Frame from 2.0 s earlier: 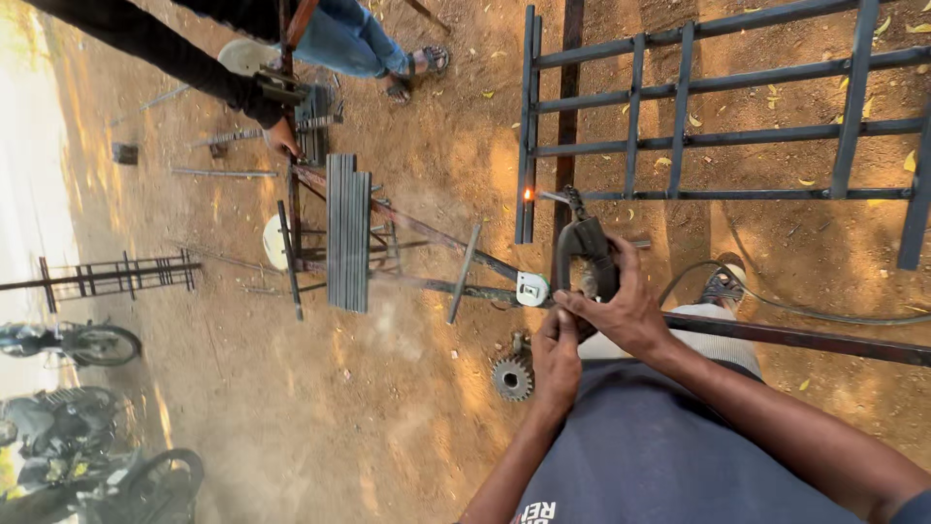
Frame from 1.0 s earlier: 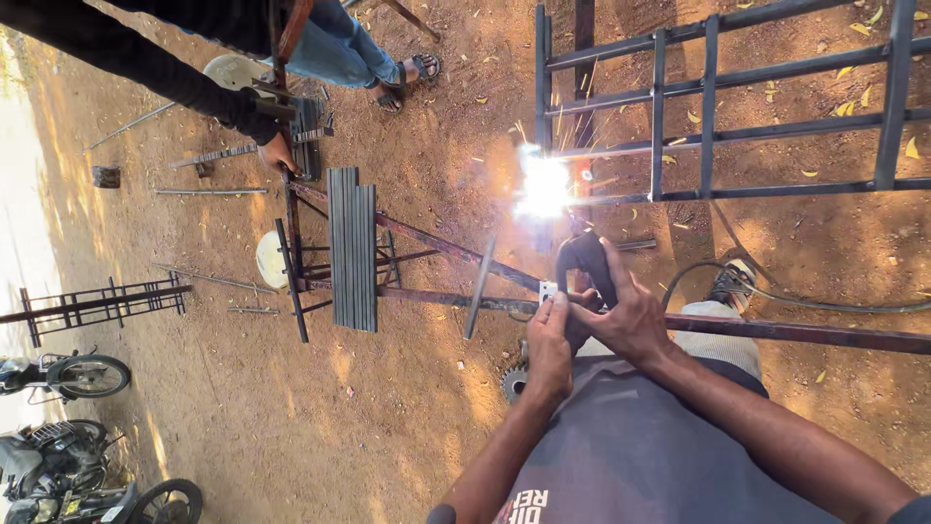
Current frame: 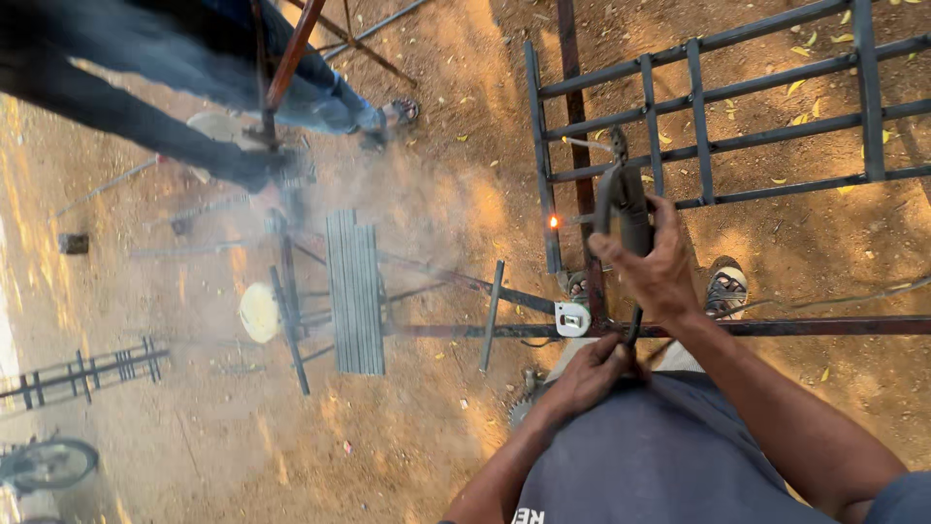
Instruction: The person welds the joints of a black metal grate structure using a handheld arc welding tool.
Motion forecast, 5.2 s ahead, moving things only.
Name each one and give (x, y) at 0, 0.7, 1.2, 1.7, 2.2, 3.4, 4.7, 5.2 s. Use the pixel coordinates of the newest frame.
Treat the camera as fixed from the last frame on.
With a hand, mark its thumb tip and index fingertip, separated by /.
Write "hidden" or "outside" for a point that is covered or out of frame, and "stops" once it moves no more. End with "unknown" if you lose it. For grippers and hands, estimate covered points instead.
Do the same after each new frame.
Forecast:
black welding electrode holder with cable: (624, 201) (588, 229) (615, 176) (588, 129) (573, 121) (568, 128) (594, 120) outside
left hand: (625, 345)/(629, 355) (595, 352)/(594, 381) (597, 324)/(609, 346) (600, 296)/(606, 291) (592, 284)/(600, 279) (594, 283)/(595, 275) (609, 286)/(604, 280) (752, 301)/(739, 288)
right hand: (595, 241)/(631, 202) (550, 272)/(599, 225) (586, 211)/(616, 188) (551, 169)/(593, 152) (537, 170)/(581, 141) (532, 173)/(569, 148) (550, 171)/(591, 132) outside

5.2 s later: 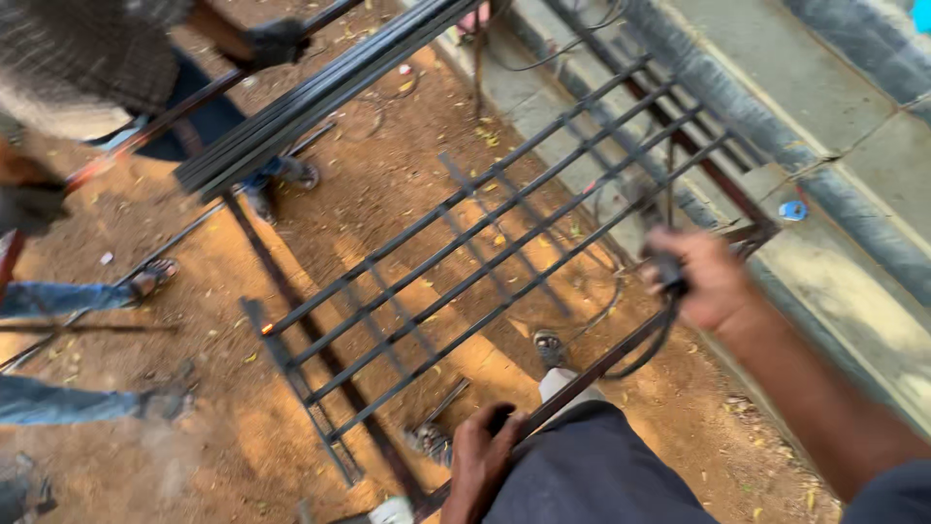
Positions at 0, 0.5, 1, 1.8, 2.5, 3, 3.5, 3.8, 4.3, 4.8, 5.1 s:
black welding electrode holder with cable: (659, 245) (810, 83) (792, 236) (742, 264) (756, 256) stops
black metal grate: (487, 247) (487, 247) (487, 247) (487, 247) (487, 247) (487, 247) (506, 238) stops
left hand: (519, 416)/(509, 407) (541, 398)/(518, 386) (550, 411)/(527, 414) (553, 403)/(533, 402) (543, 400)/(528, 388) (504, 346)/(483, 317) (480, 342)/(478, 331) (474, 345)/(474, 331) (472, 350)/(471, 339) (468, 352)/(460, 316) (478, 354)/(466, 324)
right hand: (655, 229)/(649, 236) (814, 130)/(825, 109) (768, 256)/(786, 248) (731, 265)/(724, 258) (705, 324)/(703, 316) (653, 279)/(647, 253) (607, 242)/(596, 234) (603, 242)/(602, 238) (601, 240)/(596, 233) (602, 248)/(572, 216) (606, 243)/(590, 227)

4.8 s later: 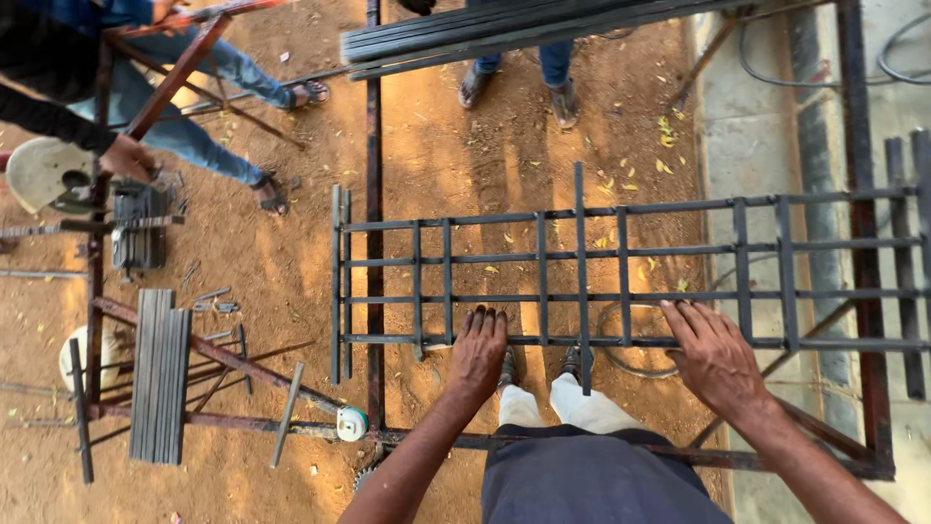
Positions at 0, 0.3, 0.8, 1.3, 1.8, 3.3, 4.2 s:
left hand: (483, 346)/(496, 312) (490, 354)/(497, 322) (494, 343)/(498, 328) (512, 343)/(503, 316) (509, 303)/(507, 323) (522, 456)/(512, 448) (486, 523)/(477, 510)
right hand: (675, 349)/(667, 299) (683, 348)/(677, 321) (683, 344)/(678, 320) (666, 333)/(673, 297) (647, 286)/(653, 298) (619, 457)/(641, 457) outside

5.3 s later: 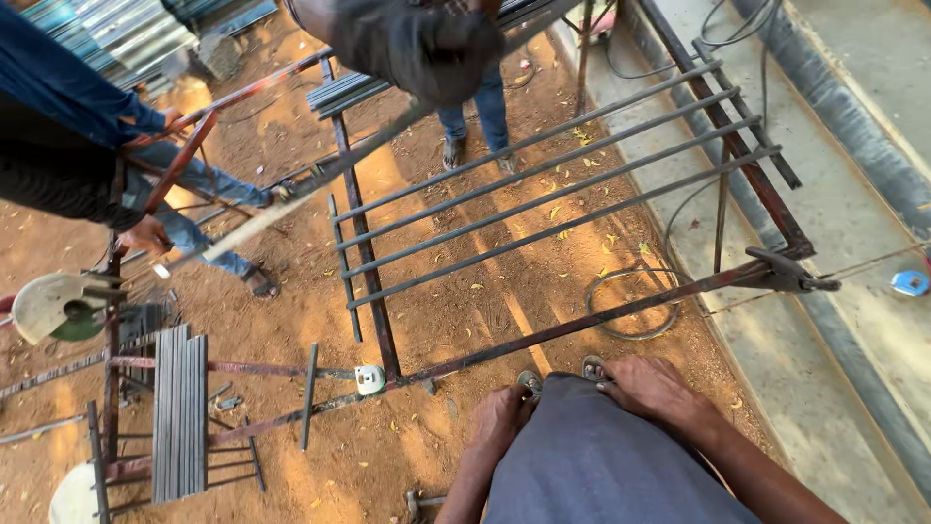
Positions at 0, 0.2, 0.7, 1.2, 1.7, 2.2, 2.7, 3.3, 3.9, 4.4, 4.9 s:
left hand: (536, 401)/(529, 396) (542, 402)/(534, 397) (545, 403)/(535, 402) (549, 400)/(539, 400) (547, 398)/(539, 396) (546, 393)/(536, 395) (548, 388)/(535, 390) (544, 386)/(534, 387) (541, 385)/(534, 380) (545, 390)/(536, 387) (554, 390)/(546, 386)
right hand: (600, 387)/(610, 379) (606, 386)/(624, 381) (607, 381)/(623, 376) (609, 382)/(623, 376) (610, 381)/(620, 372) (609, 369)/(614, 365) (609, 370)/(614, 362) (609, 370)/(614, 362) (632, 346)/(639, 345) (748, 301)/(742, 311) (767, 275)/(747, 283)

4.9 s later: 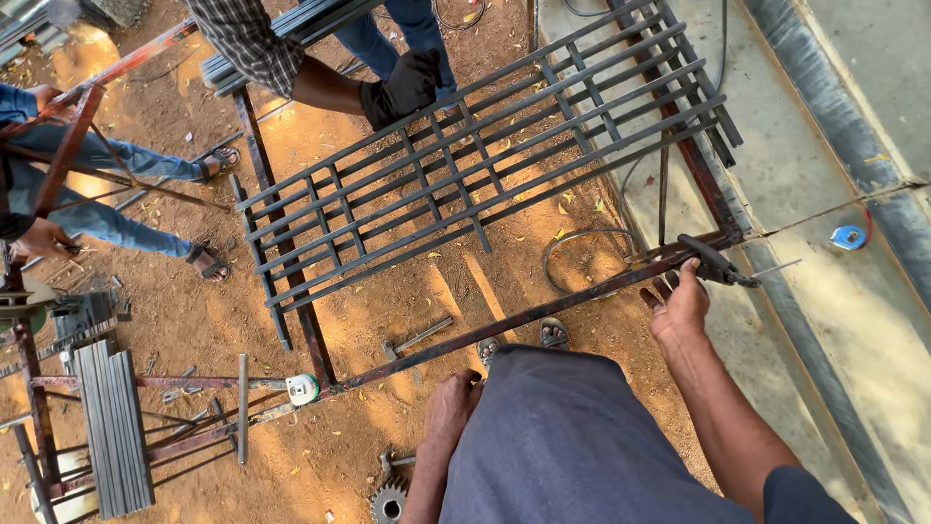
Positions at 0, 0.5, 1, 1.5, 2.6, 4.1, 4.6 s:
black welding electrode holder with cable: (711, 262) (714, 262) (731, 276) (487, 210) (216, 148) (223, 162) (223, 162)
left hand: (483, 385)/(477, 379) (496, 388)/(487, 383) (484, 342)/(479, 333) (499, 328)/(516, 286) (440, 321)/(441, 340) (447, 331)/(447, 347) (444, 332)/(443, 352)
right hand: (695, 257)/(678, 263) (693, 229)/(703, 250) (738, 252)/(750, 262) (467, 136)/(473, 137) (222, 172)/(238, 142) (233, 191)/(240, 165) (232, 190)/(239, 165)

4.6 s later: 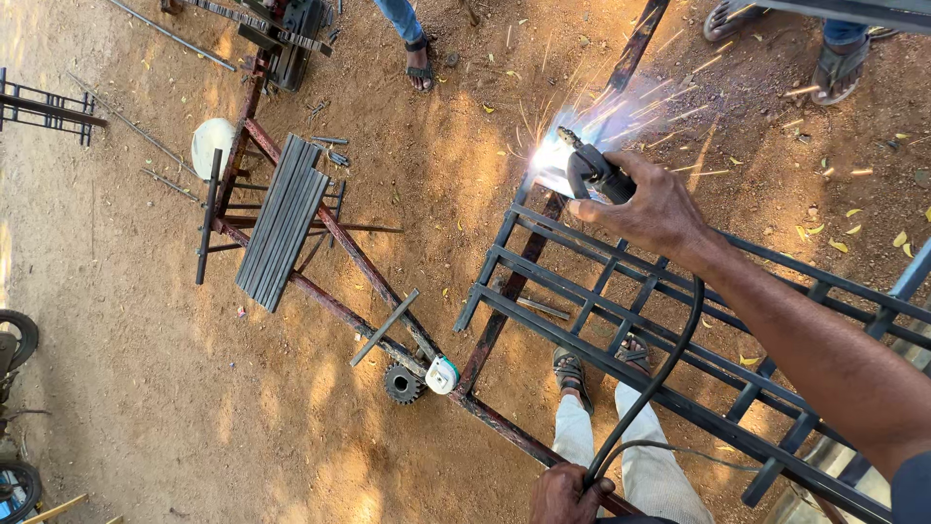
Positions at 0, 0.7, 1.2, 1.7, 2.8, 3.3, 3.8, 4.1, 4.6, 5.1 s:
black welding electrode holder with cable: (599, 173) (573, 227) (572, 226) (573, 229) (557, 245) (537, 272) (542, 272) (542, 269) (540, 267) (516, 308)
left hand: (609, 489)/(587, 491) (593, 273)/(588, 267) (585, 266)/(582, 260) (586, 268)/(582, 260) (574, 284)/(569, 276) (550, 307)/(544, 296) (557, 307)/(552, 297) (557, 307)/(551, 297) (554, 302)/(552, 294) (533, 345)/(527, 335)
right hand: (577, 216)/(600, 162) (553, 272)/(586, 204) (552, 268)/(581, 205) (552, 269)/(579, 213) (538, 292)/(577, 224) (518, 312)/(551, 252) (524, 312)/(555, 255) (522, 311)/(553, 253) (520, 306)/(552, 248) (502, 351)/(535, 287)

